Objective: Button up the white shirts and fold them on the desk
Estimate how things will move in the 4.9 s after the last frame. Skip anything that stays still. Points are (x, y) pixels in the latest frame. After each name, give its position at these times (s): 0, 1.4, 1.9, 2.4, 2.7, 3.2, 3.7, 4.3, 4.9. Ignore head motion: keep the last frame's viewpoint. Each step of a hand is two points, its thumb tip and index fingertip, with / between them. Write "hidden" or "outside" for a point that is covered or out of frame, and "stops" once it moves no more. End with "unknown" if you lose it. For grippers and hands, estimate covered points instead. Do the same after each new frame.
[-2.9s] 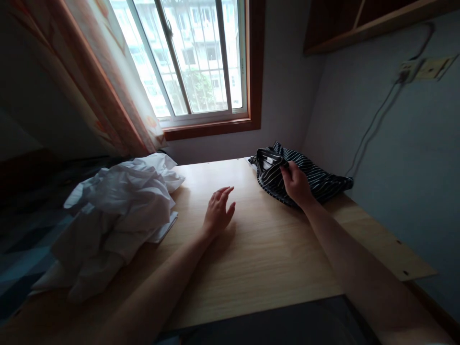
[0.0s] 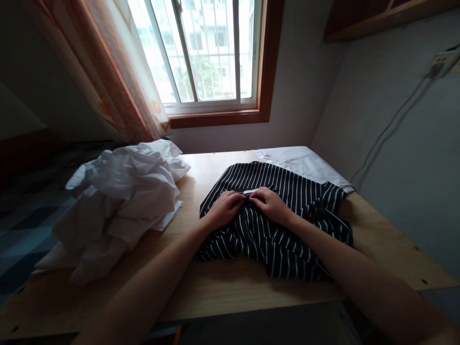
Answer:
left hand: (241, 203)/(245, 201) (247, 203)/(248, 202) (247, 203)/(247, 203) (246, 202)/(246, 204) (228, 190)/(229, 187) (248, 205)/(253, 205) (247, 208)/(252, 202) (248, 204)/(250, 202) (247, 200)/(252, 196)
right hand: (251, 199)/(250, 201) (249, 199)/(249, 201) (249, 207)/(246, 199) (250, 206)/(250, 203) (263, 183)/(269, 184) (265, 180)/(271, 182) (263, 187)/(260, 180) (251, 203)/(252, 203) (255, 191)/(256, 195)

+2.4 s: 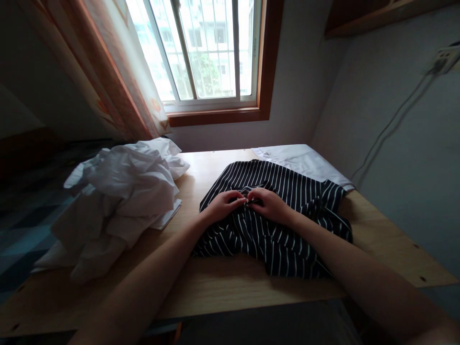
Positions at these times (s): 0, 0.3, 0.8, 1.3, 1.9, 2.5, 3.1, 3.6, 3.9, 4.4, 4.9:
black shirt with white stripes: (273, 215) (272, 211) (272, 213) (271, 213) (271, 215) (271, 213) (272, 215) (272, 215) (271, 215) (261, 202) (265, 204)
left hand: (246, 200)/(245, 203) (227, 189)/(228, 185) (248, 203)/(252, 204) (246, 206)/(251, 201) (247, 203)/(250, 201) (246, 199)/(251, 195) (247, 199)/(248, 199) (249, 201)/(249, 204) (248, 200)/(243, 204) (217, 178)/(215, 182) (242, 199)/(248, 188)
right hand: (249, 204)/(250, 202) (263, 181)/(268, 182) (264, 178)/(270, 180) (262, 185)/(259, 178) (250, 202)/(252, 201) (254, 189)/(256, 193) (251, 204)/(246, 193) (251, 206)/(249, 204) (253, 202)/(253, 202) (273, 173)/(275, 172) (266, 179)/(268, 178)

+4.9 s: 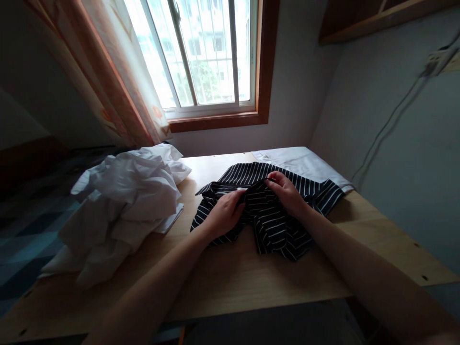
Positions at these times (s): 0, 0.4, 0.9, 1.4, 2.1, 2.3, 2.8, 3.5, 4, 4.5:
black shirt with white stripes: (266, 206) (267, 206) (267, 206) (266, 209) (267, 210) (267, 209) (267, 210) (255, 201) (259, 206) (259, 207)
left hand: (243, 202)/(249, 190) (247, 205)/(254, 199) (248, 202)/(253, 200) (250, 206)/(253, 206) (253, 209)/(251, 213) (253, 207)/(251, 212) (252, 205)/(250, 211) (219, 179)/(221, 186) (246, 203)/(252, 197) (251, 204)/(247, 203)
right hand: (266, 182)/(268, 180) (269, 177)/(272, 178) (272, 176)/(275, 182) (252, 210)/(243, 199) (251, 211)/(251, 208) (250, 210)/(252, 207) (250, 208)/(255, 207) (272, 173)/(275, 177) (266, 178)/(269, 182) (266, 180)/(271, 183)

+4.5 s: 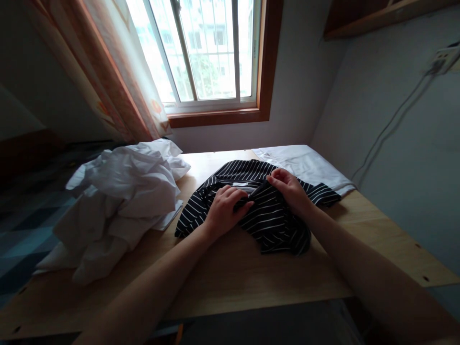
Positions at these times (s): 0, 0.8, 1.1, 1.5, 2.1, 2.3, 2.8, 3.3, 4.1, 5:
black shirt with white stripes: (259, 205) (259, 207) (259, 207) (259, 207) (258, 207) (258, 208) (258, 211) (258, 211) (251, 194) (249, 204)
left hand: (252, 202)/(247, 200) (249, 194)/(249, 199) (252, 197)/(252, 201) (249, 197)/(253, 196) (250, 199)/(250, 195) (250, 200)/(247, 199) (251, 205)/(251, 207) (253, 205)/(251, 208) (215, 175)/(217, 178) (223, 180)/(225, 185)
right hand: (267, 177)/(272, 181) (256, 192)/(256, 195) (256, 190)/(254, 195) (258, 187)/(256, 191) (257, 191)/(255, 196) (256, 197)/(256, 199) (255, 205)/(250, 204) (255, 205)/(253, 206) (277, 174)/(279, 173) (256, 198)/(250, 188)

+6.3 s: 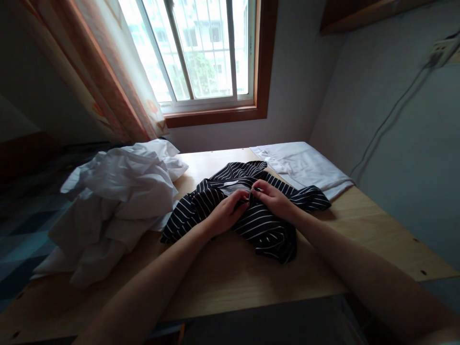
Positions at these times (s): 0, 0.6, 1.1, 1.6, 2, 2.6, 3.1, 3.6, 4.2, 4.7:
black shirt with white stripes: (247, 210) (247, 211) (247, 211) (247, 211) (246, 207) (242, 193) (240, 203) (239, 205) (237, 208) (235, 208)
left hand: (248, 205)/(251, 198) (250, 203)/(248, 202) (247, 202)/(247, 203) (243, 201)/(246, 201) (245, 199)/(237, 201) (221, 180)/(215, 186) (225, 192)/(235, 183) (243, 201)/(247, 196) (248, 204)/(254, 198) (246, 198)/(248, 195)
right hand: (251, 192)/(252, 192) (249, 196)/(250, 196) (251, 204)/(245, 201) (250, 203)/(248, 201) (258, 187)/(257, 188) (293, 158)/(284, 161) (267, 176)/(265, 179) (277, 168)/(273, 172) (273, 168)/(271, 174) (265, 182)/(259, 175)

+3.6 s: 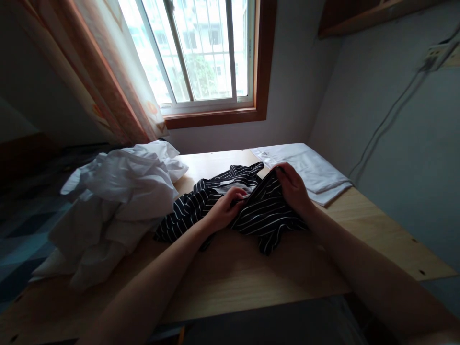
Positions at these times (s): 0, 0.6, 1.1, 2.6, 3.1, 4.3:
black shirt with white stripes: (239, 206) (237, 209) (235, 209) (231, 211) (227, 207) (228, 216)
left hand: (243, 202)/(248, 197) (249, 205)/(255, 199) (246, 199)/(248, 196) (231, 185)/(231, 189) (204, 171)/(205, 176) (251, 213)/(257, 205)
right hand: (277, 169)/(273, 173) (273, 169)/(272, 175) (266, 183)/(260, 176) (252, 202)/(253, 203) (262, 202)/(258, 201) (259, 183)/(259, 191)

